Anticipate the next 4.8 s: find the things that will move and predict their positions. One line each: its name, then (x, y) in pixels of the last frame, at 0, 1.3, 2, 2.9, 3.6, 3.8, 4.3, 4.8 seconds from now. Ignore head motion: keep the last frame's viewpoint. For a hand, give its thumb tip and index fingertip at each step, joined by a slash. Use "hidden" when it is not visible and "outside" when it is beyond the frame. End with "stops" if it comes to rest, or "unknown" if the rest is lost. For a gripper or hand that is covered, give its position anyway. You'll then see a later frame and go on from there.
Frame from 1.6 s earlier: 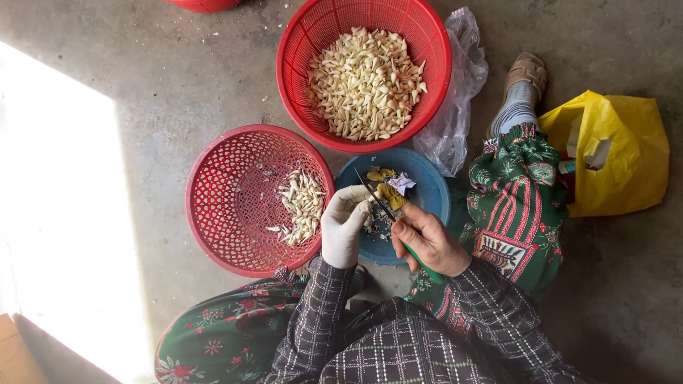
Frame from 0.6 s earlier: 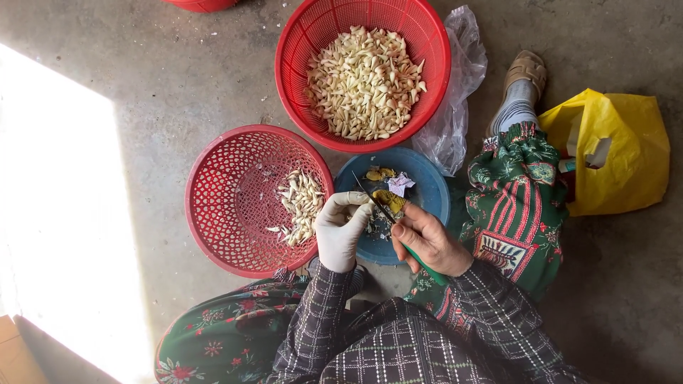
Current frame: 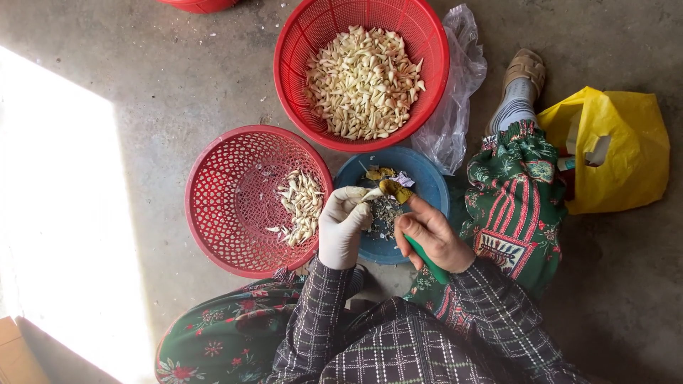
green-handled knife: (401, 224) (423, 245) (427, 223) (433, 227) (427, 213) (435, 226) (431, 218) (426, 222)
garlic clove: (371, 195) (401, 209) (396, 199) (411, 190) (412, 193) (407, 188) (409, 191) (407, 196)
left hand: (368, 204)/(359, 194) (398, 218)/(391, 212) (409, 203)/(400, 197) (408, 196)/(401, 193) (413, 194)/(410, 196) (401, 194)/(395, 193) (407, 199)/(399, 196) (411, 197)/(403, 191)
right hand: (404, 217)/(387, 188) (428, 254)/(413, 223) (429, 229)/(416, 217) (434, 220)/(421, 194) (428, 216)/(417, 199) (437, 216)/(425, 192) (433, 209)/(422, 188) (426, 223)/(414, 207)

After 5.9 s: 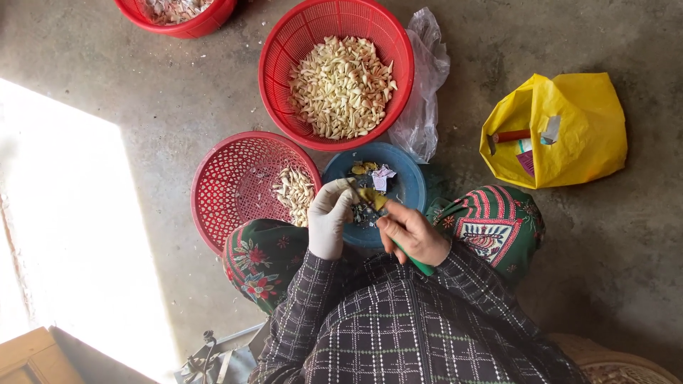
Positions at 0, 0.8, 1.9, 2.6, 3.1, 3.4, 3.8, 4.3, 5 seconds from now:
green-handled knife: (387, 224) (386, 218) (381, 223) (388, 212) (385, 221) (414, 214) (393, 226) (388, 217) (393, 228)
left hand: (351, 191)/(349, 184) (367, 206)/(365, 192) (353, 198)/(355, 193) (355, 191)/(356, 183) (358, 207)/(358, 204) (353, 138)/(357, 129) (358, 176)/(348, 136) (349, 189)/(362, 165) (349, 202)/(341, 164)
right hand: (384, 218)/(369, 201) (388, 217)/(375, 192) (380, 226)/(373, 204) (387, 210)/(379, 199) (381, 221)/(378, 214) (415, 191)/(411, 173) (387, 216)/(381, 186) (392, 215)/(379, 195) (390, 214)/(375, 189)

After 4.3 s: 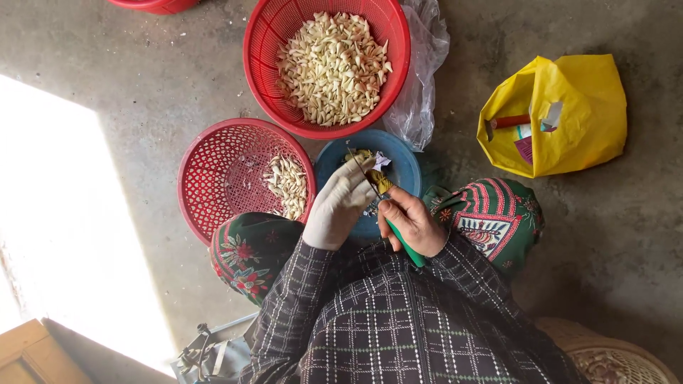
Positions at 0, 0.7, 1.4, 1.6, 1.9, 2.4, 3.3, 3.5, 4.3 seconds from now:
green-handled knife: (384, 207) (389, 220) (381, 220) (377, 216) (379, 220) (378, 218) stops
left hand: (344, 180)/(357, 154) (344, 194)/(335, 153) (350, 191)/(349, 184) (349, 192)/(347, 187) (349, 191)/(352, 192) (348, 191)/(350, 194) (356, 199)/(347, 188) (353, 195)/(346, 186) (349, 194)/(341, 186)
right hand: (388, 205)/(375, 184) (386, 205)/(371, 179) (384, 211)/(365, 188) (380, 216)/(365, 190) (382, 213)/(361, 195) (381, 216)/(362, 195) (375, 219)/(365, 205) (377, 213)/(368, 201) (370, 217)/(368, 210)

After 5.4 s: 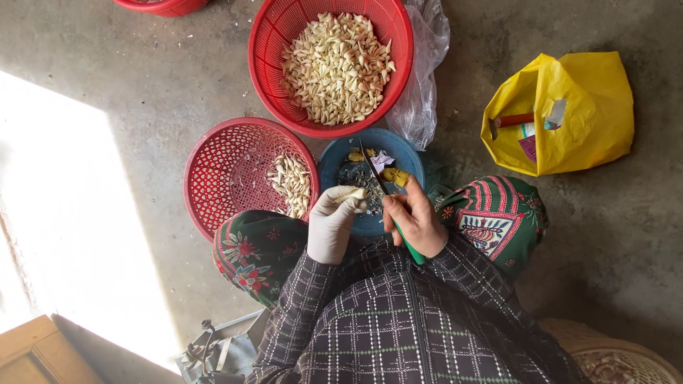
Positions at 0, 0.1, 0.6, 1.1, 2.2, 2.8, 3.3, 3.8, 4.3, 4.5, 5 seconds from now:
green-handled knife: (390, 203) (388, 215) (379, 216) (379, 216) (383, 222) (391, 221) (383, 218) (381, 214) (381, 213) (390, 214) (380, 216)
right hand: (390, 198)/(385, 174) (381, 209)/(374, 178) (374, 219)/(370, 199) (378, 217)/(370, 198) (386, 214)/(364, 192) (393, 207)/(375, 181) (383, 217)/(373, 222) (381, 218)/(372, 200) (386, 214)/(373, 192) (394, 208)/(378, 191) (377, 219)/(367, 197)

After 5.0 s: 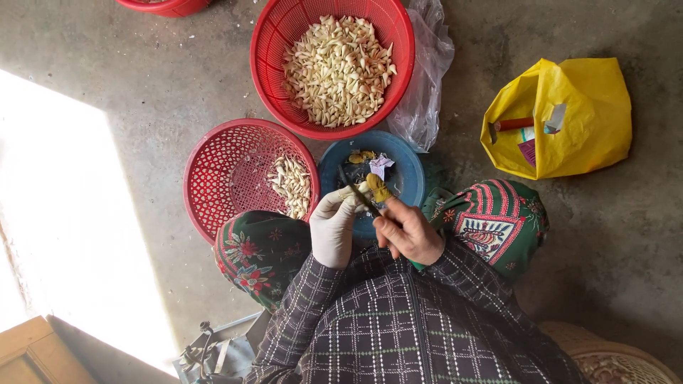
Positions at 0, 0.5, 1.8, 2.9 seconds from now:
green-handled knife: (381, 218) (387, 224) (380, 216) (389, 194)
left hand: (354, 197)/(351, 188) (358, 195)/(354, 185) (356, 202)/(354, 199) (274, 156)/(270, 155)
right hand: (378, 220)/(368, 198) (388, 214)/(374, 195) (377, 218)/(375, 203) (387, 190)/(391, 172)

